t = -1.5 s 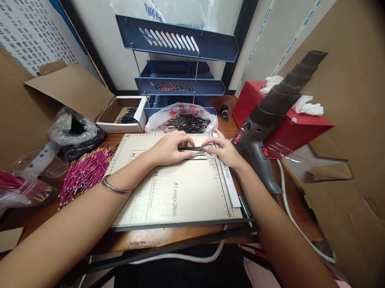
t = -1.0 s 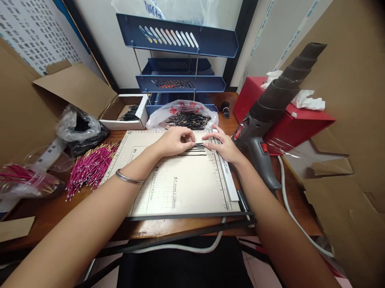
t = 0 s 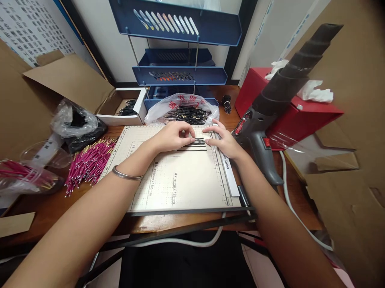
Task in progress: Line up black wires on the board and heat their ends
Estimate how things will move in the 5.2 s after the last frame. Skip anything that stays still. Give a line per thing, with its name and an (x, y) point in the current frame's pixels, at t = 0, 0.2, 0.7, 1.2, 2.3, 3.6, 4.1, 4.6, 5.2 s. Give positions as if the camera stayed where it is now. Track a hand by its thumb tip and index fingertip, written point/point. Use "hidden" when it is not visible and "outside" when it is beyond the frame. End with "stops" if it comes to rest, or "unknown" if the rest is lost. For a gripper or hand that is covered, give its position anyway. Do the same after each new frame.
paper cutter blade arm with black handle: (147, 237) (147, 237) (147, 237) (147, 237) (147, 237) (147, 237) (133, 238) (117, 239) (118, 223)
left hand: (193, 141)/(194, 140) (194, 141)/(194, 140) (195, 143)/(193, 140) (197, 146)/(193, 141) (183, 146)/(183, 149) unknown
right hand: (205, 143)/(202, 133) (205, 143)/(202, 133) (211, 127)/(203, 129) (213, 133)/(203, 130) (213, 129)/(206, 128) (217, 121)/(212, 123) (216, 125)/(213, 125) stops

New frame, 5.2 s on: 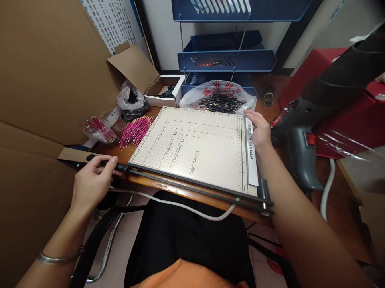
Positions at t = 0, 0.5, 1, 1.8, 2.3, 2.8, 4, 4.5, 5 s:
left hand: (116, 159)/(114, 160) (123, 162)/(121, 160) (127, 162)/(123, 160) (122, 158)/(123, 154) unknown

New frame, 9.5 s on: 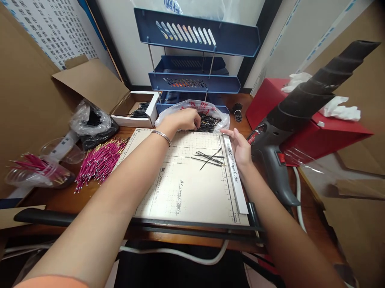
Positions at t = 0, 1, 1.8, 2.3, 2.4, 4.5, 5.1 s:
left hand: (194, 129)/(198, 131) (211, 159)/(210, 152) (212, 157)/(209, 151) (211, 150)/(209, 149) (211, 150)/(209, 150) (204, 134)/(204, 131) (205, 121)/(204, 122)
right hand: (234, 126)/(221, 132) (225, 134)/(221, 132) (225, 136)/(221, 131) (225, 136)/(221, 131) (225, 136)/(221, 131) (225, 134)/(221, 131) (226, 133)/(220, 131)

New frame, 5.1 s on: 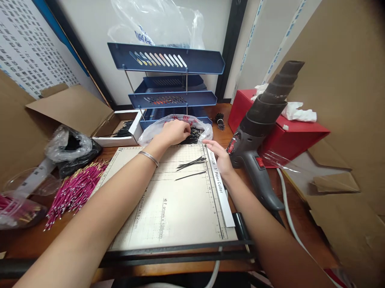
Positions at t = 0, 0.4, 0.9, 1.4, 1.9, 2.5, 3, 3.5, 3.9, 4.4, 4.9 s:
left hand: (188, 134)/(188, 135) (198, 143)/(195, 143) (195, 166)/(196, 167) (197, 164)/(195, 164) (196, 165)/(197, 167) (199, 165)/(196, 167) (199, 167)/(198, 170) (199, 165)/(195, 170) (197, 163)/(194, 168) (200, 165)/(199, 165) (200, 167)/(199, 167)
right hand: (206, 143)/(202, 142) (207, 144)/(203, 142) (205, 149)/(201, 141) (205, 151)/(202, 142) (204, 150)/(202, 142) (204, 149)/(202, 142) (204, 149)/(202, 143) (204, 149)/(202, 143) (205, 153)/(204, 143) (207, 160)/(203, 144) (207, 160)/(202, 146)

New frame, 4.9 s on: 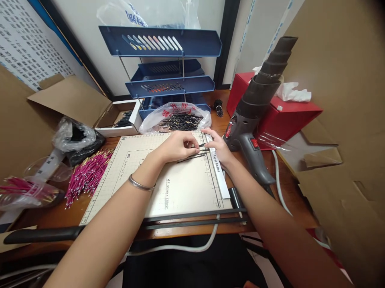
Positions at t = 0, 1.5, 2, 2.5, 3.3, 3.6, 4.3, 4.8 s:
left hand: (198, 150)/(198, 152) (201, 158)/(195, 156) (199, 143)/(197, 145) (198, 143)/(197, 145) (201, 148)/(200, 149) (200, 148)/(198, 150) (209, 169)/(204, 147) (218, 168)/(204, 148)

